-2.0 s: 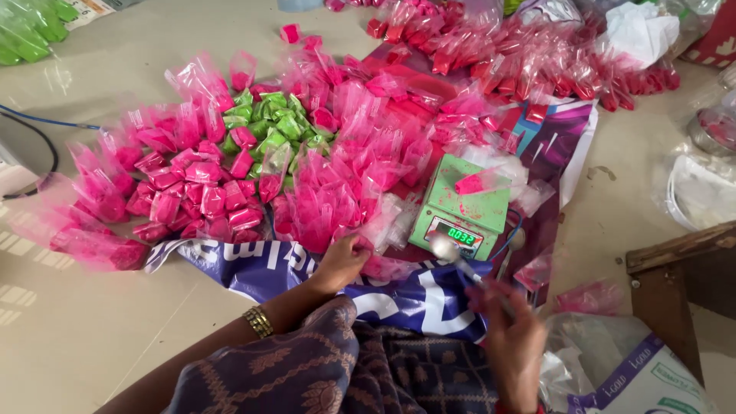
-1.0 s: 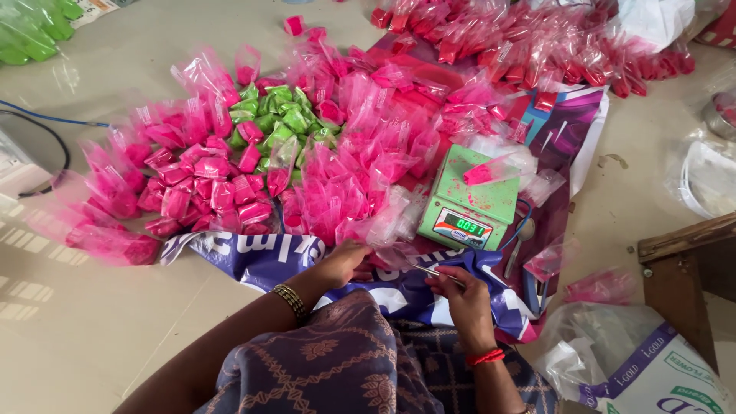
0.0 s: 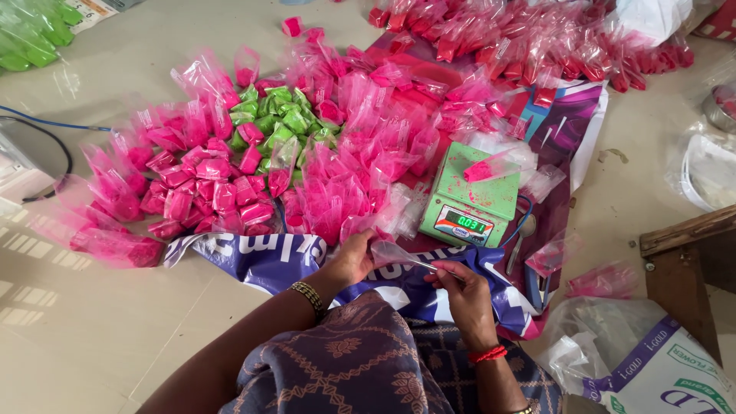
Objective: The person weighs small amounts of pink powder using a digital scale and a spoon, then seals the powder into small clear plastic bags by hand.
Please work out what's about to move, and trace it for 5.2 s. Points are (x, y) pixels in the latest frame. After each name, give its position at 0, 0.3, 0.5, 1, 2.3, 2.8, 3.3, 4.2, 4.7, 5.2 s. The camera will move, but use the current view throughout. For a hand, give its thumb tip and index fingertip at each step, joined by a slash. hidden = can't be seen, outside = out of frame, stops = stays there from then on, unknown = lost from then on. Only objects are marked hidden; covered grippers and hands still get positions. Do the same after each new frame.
metal spoon: (416, 261) (432, 255) (437, 256) (440, 266) (449, 277) (438, 279) (433, 278) (520, 251) (608, 188) (568, 170)
clear bag partly filled with pink powder: (393, 253) (406, 246) (413, 243) (421, 245) (421, 256) (414, 256) (408, 259) (412, 236) stops
left hand: (372, 228)/(383, 235) (381, 228)/(389, 232) (385, 227)/(395, 230) (387, 219)/(397, 221) (393, 223)/(401, 226) (386, 222)/(395, 225) (390, 228)/(396, 228) (385, 218)/(396, 214) stops
right hand: (439, 271)/(432, 263) (458, 270)/(455, 259) (456, 278)/(450, 264) (457, 284)/(450, 268) (470, 287)/(463, 279) (463, 293)/(456, 285) (453, 291)/(446, 283) (580, 285)/(573, 275) (658, 204)/(655, 202) (599, 165)/(594, 164)

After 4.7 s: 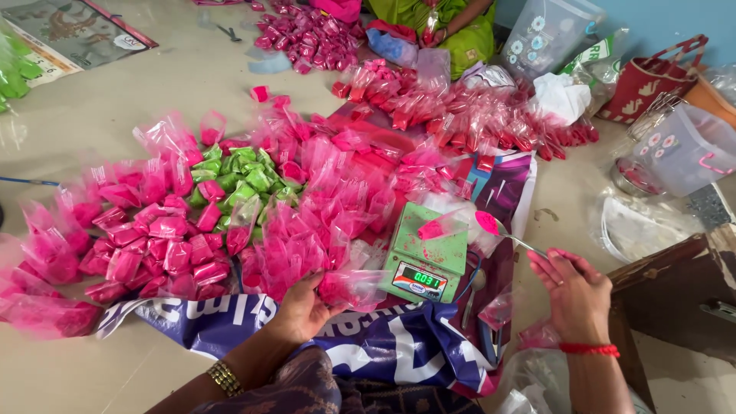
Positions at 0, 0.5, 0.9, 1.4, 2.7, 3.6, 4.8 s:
metal spoon: (517, 240) (486, 223) (463, 226) (498, 239) (398, 329) (409, 332) (433, 319)
clear bag partly filled with pink powder: (351, 289) (350, 291) (353, 293) (352, 293) (376, 303) (378, 307) (375, 291)
left hand: (321, 269)/(334, 269) (318, 269)/(332, 268) (321, 269)/(333, 267) (321, 272)/(334, 270) (346, 269)/(361, 273) (348, 274)/(357, 276) (340, 269)/(353, 272)
right hand: (558, 255)/(556, 253) (510, 220)/(507, 219) (470, 235)/(466, 222) (525, 256)/(525, 248) (424, 344)/(422, 331) (430, 343)/(430, 338) (480, 351)/(475, 342)

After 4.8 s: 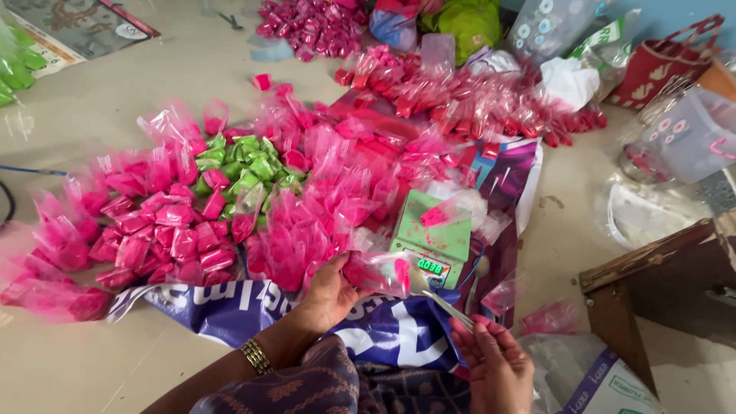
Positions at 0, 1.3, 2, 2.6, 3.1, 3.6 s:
metal spoon: (437, 299) (482, 218) (496, 273) (436, 328) (440, 326) (517, 334)
clear bag partly filled with pink powder: (379, 273) (368, 271) (369, 274) (397, 305) (415, 317) (503, 327)
left hand: (345, 252)/(357, 254) (334, 251)/(348, 250) (337, 256)/(352, 257) (363, 277)/(374, 278) (384, 289)/(396, 295) (344, 265)/(351, 268)
right hand: (483, 330)/(479, 321) (494, 235)/(490, 222) (539, 310)/(535, 302) (469, 344)/(464, 333) (454, 338)/(459, 329) (518, 334)/(525, 328)

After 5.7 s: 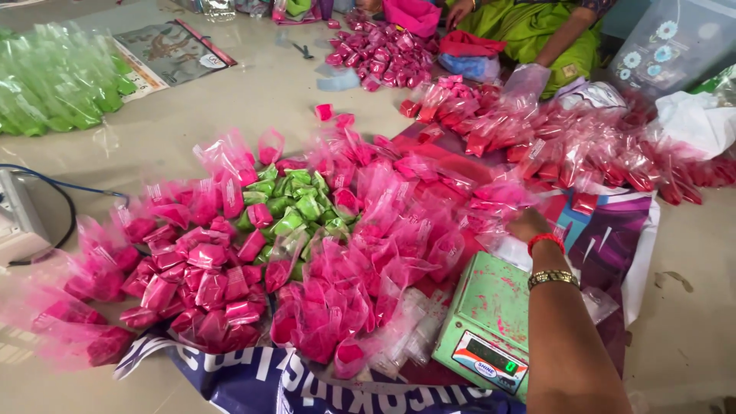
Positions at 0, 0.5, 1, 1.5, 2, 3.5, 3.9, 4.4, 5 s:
small clear bag of pink powder: hidden hidden (501, 215) (411, 405) outside (415, 396) (435, 392) (421, 391) (462, 366)
right hand: (506, 224)/(508, 219) (496, 234)/(499, 237) (521, 213)/(519, 205) outside outside (414, 413)/(432, 406) (438, 393)/(438, 382) (437, 396)/(437, 388) (479, 366)/(481, 353)

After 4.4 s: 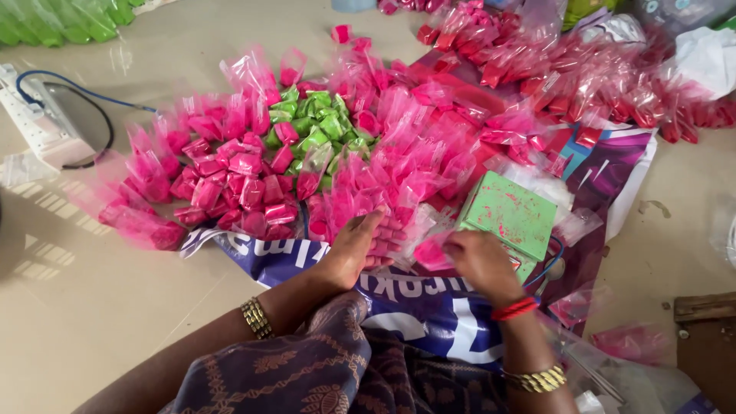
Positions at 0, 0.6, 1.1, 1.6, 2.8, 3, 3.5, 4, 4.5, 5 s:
small clear bag of pink powder: (435, 251) (465, 236) (530, 208) (533, 199) stops
purple printed banner: (416, 313) (416, 313) (416, 313) (416, 313) (407, 317) (403, 315) (394, 302) (410, 315) (427, 333) (442, 317)
bunch of open pink powder bags: (362, 201) (362, 201) (374, 205) (368, 205) (367, 222) (367, 214) (356, 203) (346, 204) stops
left hand: (379, 209)/(398, 230) (381, 209)/(398, 229) (367, 188)/(386, 205) (382, 248)/(378, 234) (389, 292)/(392, 280) (381, 275)/(372, 272) (362, 261)/(358, 254) (372, 276)/(371, 271) (399, 319)/(397, 310) (394, 328)/(399, 310)
right hand: (448, 249)/(447, 248) (479, 233)/(481, 226) (544, 205)/(549, 200) (486, 284)/(488, 277) (385, 255)/(419, 216) (377, 248)/(412, 204) (364, 229)/(403, 197) (397, 274)/(405, 253) (412, 324)/(420, 317) (574, 285)/(576, 284)

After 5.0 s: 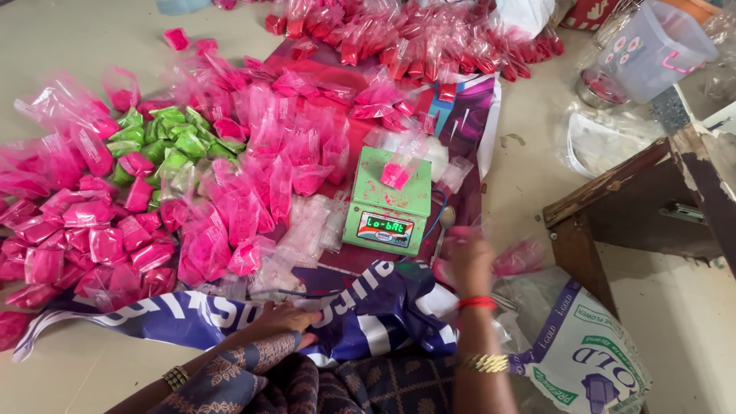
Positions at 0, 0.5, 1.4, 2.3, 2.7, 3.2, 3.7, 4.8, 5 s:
metal spoon: hidden (479, 296) (479, 296) (471, 276) (445, 263) (400, 287) (352, 312) hidden hidden
clear bag partly filled with pink powder: (446, 273) (446, 273) (446, 273) (452, 272) (423, 262) (313, 329) (327, 319) hidden hidden
small clear bag of pink powder: (399, 169) (399, 169) (399, 169) (399, 169) (399, 169) (399, 169) (399, 169) (399, 169) (383, 176)
empty pink-stained plastic bag: (465, 259) (465, 259) (491, 239) (491, 228) (486, 234) (476, 245) (476, 245) hidden hidden
left hand: (308, 345)/(310, 324) (308, 359)/(312, 332) (304, 353)/(312, 328) (323, 317)/(325, 294) (341, 284)/(340, 253) (325, 345)/(338, 328) (320, 327)/(332, 316) (306, 309)/(312, 298) (300, 311)/(304, 300)
right hand: (458, 242)/(460, 240) (490, 240)/(495, 241) (492, 257)/(500, 250) (468, 253)/(461, 251) (446, 241)/(441, 243) (336, 324)/(328, 320) (347, 348)/(346, 281) (440, 201)/(446, 187) (391, 161)/(403, 137)

